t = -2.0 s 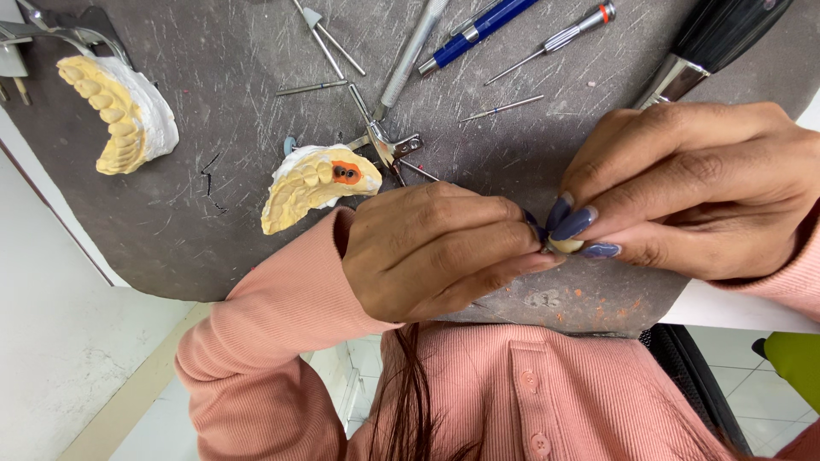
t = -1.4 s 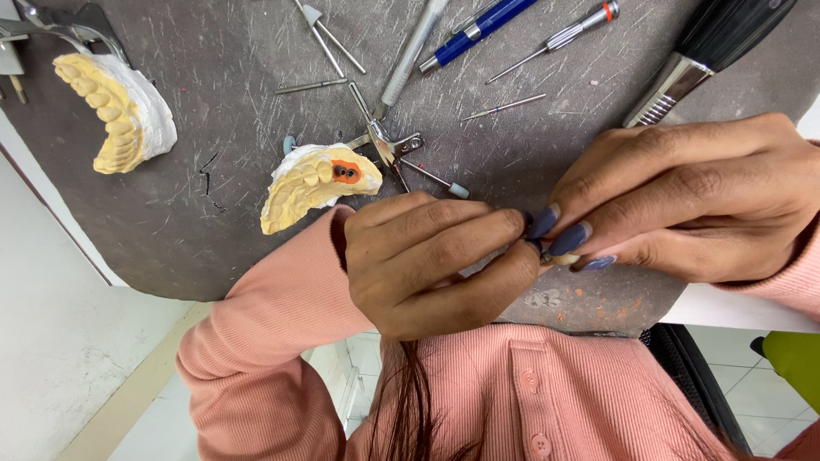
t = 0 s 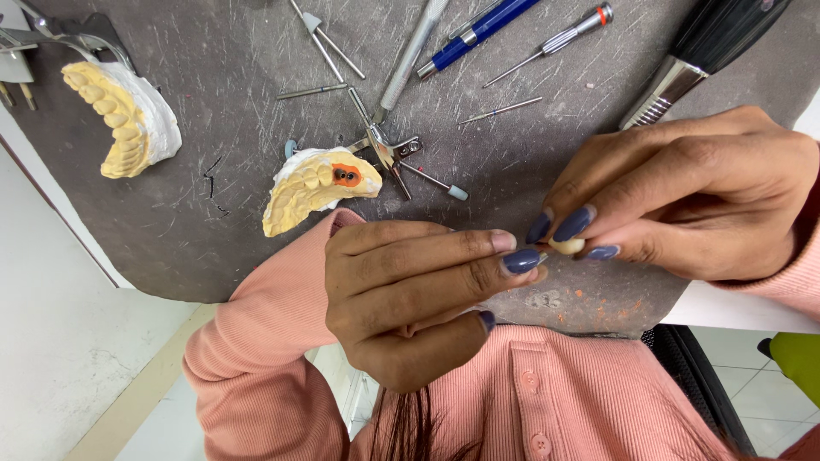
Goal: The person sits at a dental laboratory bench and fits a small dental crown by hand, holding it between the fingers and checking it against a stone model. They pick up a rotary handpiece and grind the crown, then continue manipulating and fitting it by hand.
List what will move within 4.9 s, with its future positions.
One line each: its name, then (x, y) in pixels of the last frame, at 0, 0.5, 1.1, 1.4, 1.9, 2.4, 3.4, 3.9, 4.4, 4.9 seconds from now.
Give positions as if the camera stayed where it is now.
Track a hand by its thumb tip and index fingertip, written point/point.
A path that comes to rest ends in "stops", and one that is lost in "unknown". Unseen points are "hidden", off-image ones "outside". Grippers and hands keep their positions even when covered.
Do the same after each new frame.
small ivory dental crown: (568, 245) (559, 229) (553, 244) (553, 252) (546, 259) (553, 267) (549, 247) (553, 268) (562, 250) (547, 271)
small metal abutment: hidden hidden hidden hidden hidden hidden hidden (538, 270) (547, 253) (557, 275)
left hand: (489, 288)/(459, 310) (495, 271)/(450, 309) (516, 259)/(458, 293) (503, 264)/(451, 299) (501, 278)/(463, 294) (520, 279)/(551, 260) (515, 276)/(536, 231) (524, 281)/(534, 254) (529, 285)/(548, 240) (528, 282)/(514, 241)
right hand: (600, 247)/(587, 217) (588, 234)/(585, 215) (598, 244)/(595, 231) (602, 253)/(599, 235) (606, 253)/(588, 242) (599, 253)/(590, 243) (595, 231)/(611, 195) (604, 275)/(588, 234) (595, 252)/(580, 215) (601, 267)/(564, 239)

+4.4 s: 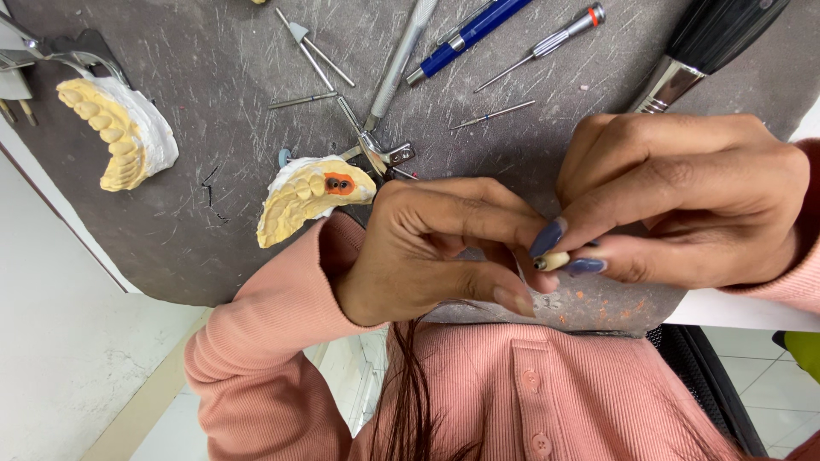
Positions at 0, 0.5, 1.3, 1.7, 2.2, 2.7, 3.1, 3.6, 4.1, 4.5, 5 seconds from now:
small ivory dental crown: (553, 261) (537, 283) hidden hidden hidden hidden (542, 271) (537, 274) (541, 285) (546, 259) (559, 216)
small metal abutment: (538, 264) (550, 287) hidden hidden hidden hidden hidden hidden hidden hidden hidden
left hand: (520, 297)/(540, 251) (519, 294)/(502, 256) (500, 281)/(513, 262) (512, 259)/(533, 276) (508, 264)/(541, 255) (507, 272)/(536, 276) (525, 273)/(498, 275) (512, 333)/(494, 372) (491, 315)/(490, 372) (489, 311)/(481, 343) (478, 191)/(492, 167)
right hand: (587, 263)/(571, 225) (593, 279)/(556, 251) (594, 293)/(575, 269) (592, 286)/(582, 242) (589, 263)/(591, 232) (586, 266)/(590, 229) (593, 266)/(598, 234) (576, 281)/(578, 242) (584, 291)/(581, 257) (597, 272)/(595, 239) (606, 209)/(610, 177)

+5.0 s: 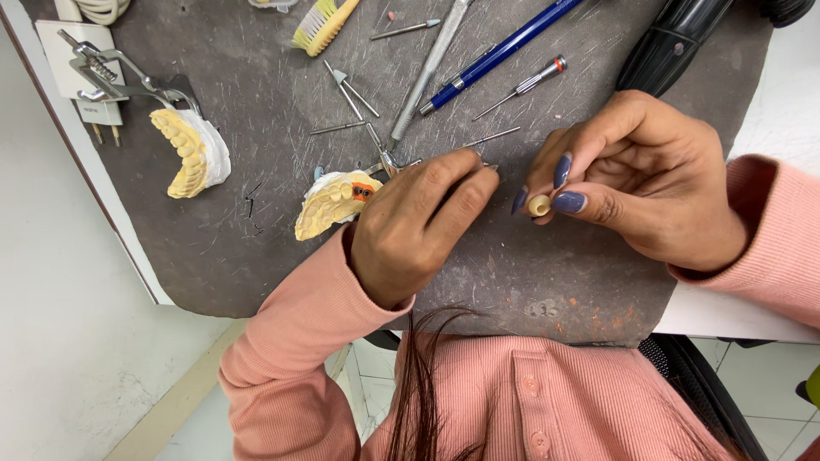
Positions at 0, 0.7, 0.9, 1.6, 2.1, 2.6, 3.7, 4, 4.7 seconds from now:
small ivory dental crown: (539, 205) (463, 231) (453, 243) (508, 233) (504, 194) (501, 163) stops
black and silver rotary handpiece: (656, 64) (656, 64) (667, 64) (740, 242) (764, 108) (690, 208) (527, 306) (508, 322) (555, 330)
thin pointed metal bur: hidden (570, 195) (577, 163) (599, 61) outside hidden (379, 264) (371, 274) (359, 214)
left hand: (477, 193)/(486, 169) (470, 231)/(456, 222) (459, 238)/(448, 229) (499, 236)/(491, 218) (476, 201)/(471, 186) (523, 237)/(518, 181) (418, 298)/(450, 299) (414, 289)/(434, 324) (367, 282)/(354, 247)
right hand: (575, 198)/(576, 173) (619, 103)/(695, 105) (661, 90)/(707, 100) (676, 311)/(663, 298) (724, 149)/(724, 69) (609, 250)/(653, 176) (541, 337)/(554, 286) (541, 353)/(517, 345) (586, 393)/(576, 374)

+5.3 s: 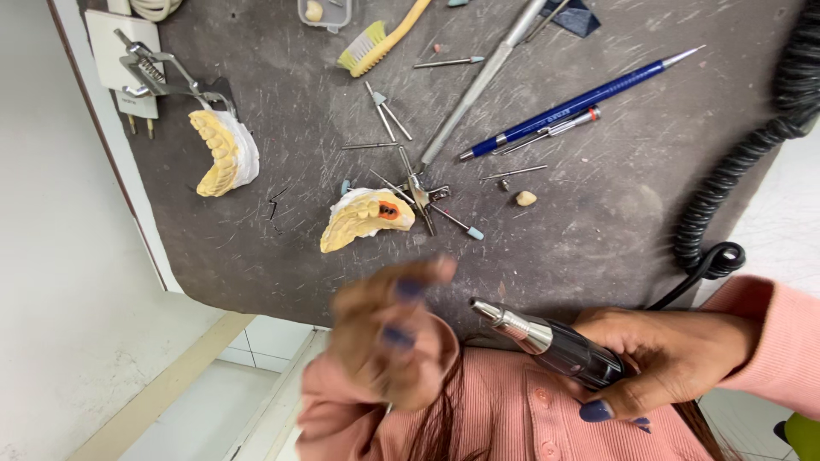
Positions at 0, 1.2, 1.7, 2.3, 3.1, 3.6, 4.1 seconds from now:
black and silver rotary handpiece: (570, 352) (547, 332) (546, 299) (545, 312) (542, 314) (541, 304) (533, 333)
bur with pale grinding stone tip: (450, 61) hidden (468, 178) (432, 223) (446, 231) (452, 217) (402, 253)
left hand: (414, 357)/(404, 330) (438, 75)/(516, 25) (458, 232)/(438, 100) (406, 240)/(403, 221) (436, 254)/(436, 234) (437, 250)/(447, 219) (533, 364)/(513, 315)
right hand: (601, 420)/(589, 402) (587, 418)/(573, 395) (570, 380)/(548, 361) (561, 394)/(555, 366) (564, 397)/(555, 368) (569, 384)/(556, 365) (570, 388)/(549, 366)

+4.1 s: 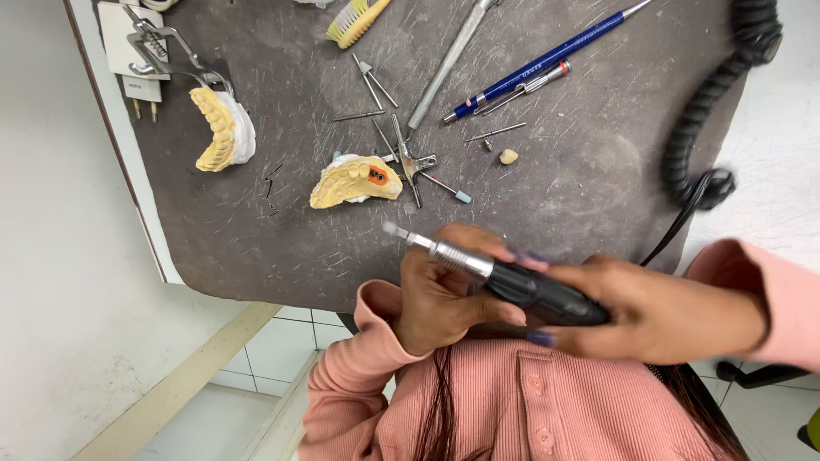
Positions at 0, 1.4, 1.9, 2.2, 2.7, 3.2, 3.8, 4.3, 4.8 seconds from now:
small ivory dental crown: (507, 156) (509, 188) (502, 199) (502, 201) (502, 203) (503, 206) (517, 201) stops
black and silver rotary handpiece: (523, 287) (729, 51) (706, 141) (711, 84) (708, 135) (693, 186) (685, 192) (671, 191) (669, 196)
bur with pale grinding stone tip: (395, 230) (567, 67) (621, 2) (582, 26) (555, 101) (535, 163) (535, 185) (532, 177) (530, 179)
yellow stone dental model with orange gum insert: (355, 181) (355, 181) (338, 178) (351, 177) (340, 178) stops
left hand: (522, 310)/(500, 262) (495, 193)/(496, 174) (480, 203)/(487, 178) (537, 282)/(553, 270) (501, 213)/(510, 195) (482, 194)/(478, 178) (495, 191)/(487, 154) stops
right hand: (563, 344)/(543, 327) (707, 127)/(659, 69) (669, 134)/(642, 101) (718, 101)/(642, 64) (622, 120)/(637, 107) (592, 197)/(605, 156) (595, 207)/(601, 179) (582, 195)/(598, 173) (578, 201)/(589, 178)

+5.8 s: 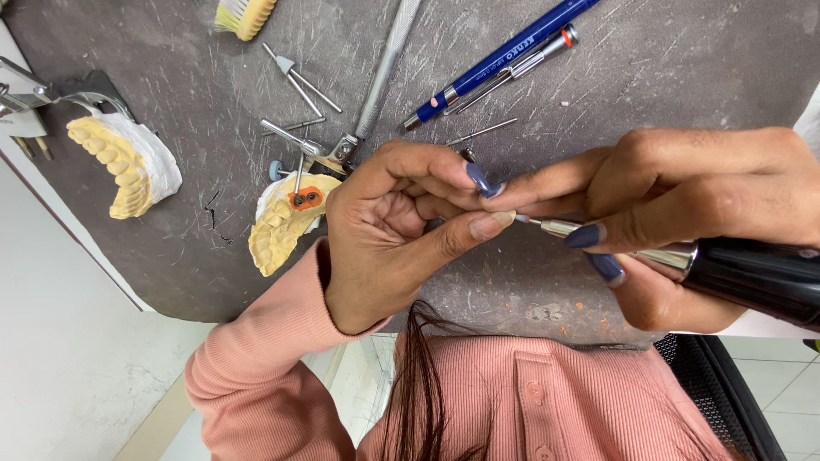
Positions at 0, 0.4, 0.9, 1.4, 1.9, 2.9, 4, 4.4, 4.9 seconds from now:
small ivory dental crown: (506, 218) (506, 218) (503, 218) (504, 218) (503, 218) (509, 250) (498, 221) stops
black and silver rotary handpiece: (728, 269) (737, 269) (725, 279) (725, 281) (722, 281) (767, 232) (730, 279) (725, 280) (716, 279)
bur with pale grinding stone tip: (527, 219) (529, 219) (524, 220) (525, 216) (523, 215) (565, 170) (526, 228) (525, 225) (520, 222)
left hand: (483, 222)/(460, 180) (482, 222)/(458, 183) (480, 221)/(454, 190) (479, 221)/(452, 189) (478, 221)/(451, 187) (489, 252)/(501, 232) (469, 233)/(427, 221) (470, 233)/(419, 226) (472, 233)/(411, 233)
right hand: (595, 254)/(609, 236) (599, 251)/(614, 230) (594, 260)/(607, 240) (593, 261)/(603, 242) (589, 263)/(597, 241) (637, 212)/(617, 184) (588, 261)/(610, 228) (582, 267)/(602, 232) (578, 271)/(598, 232)

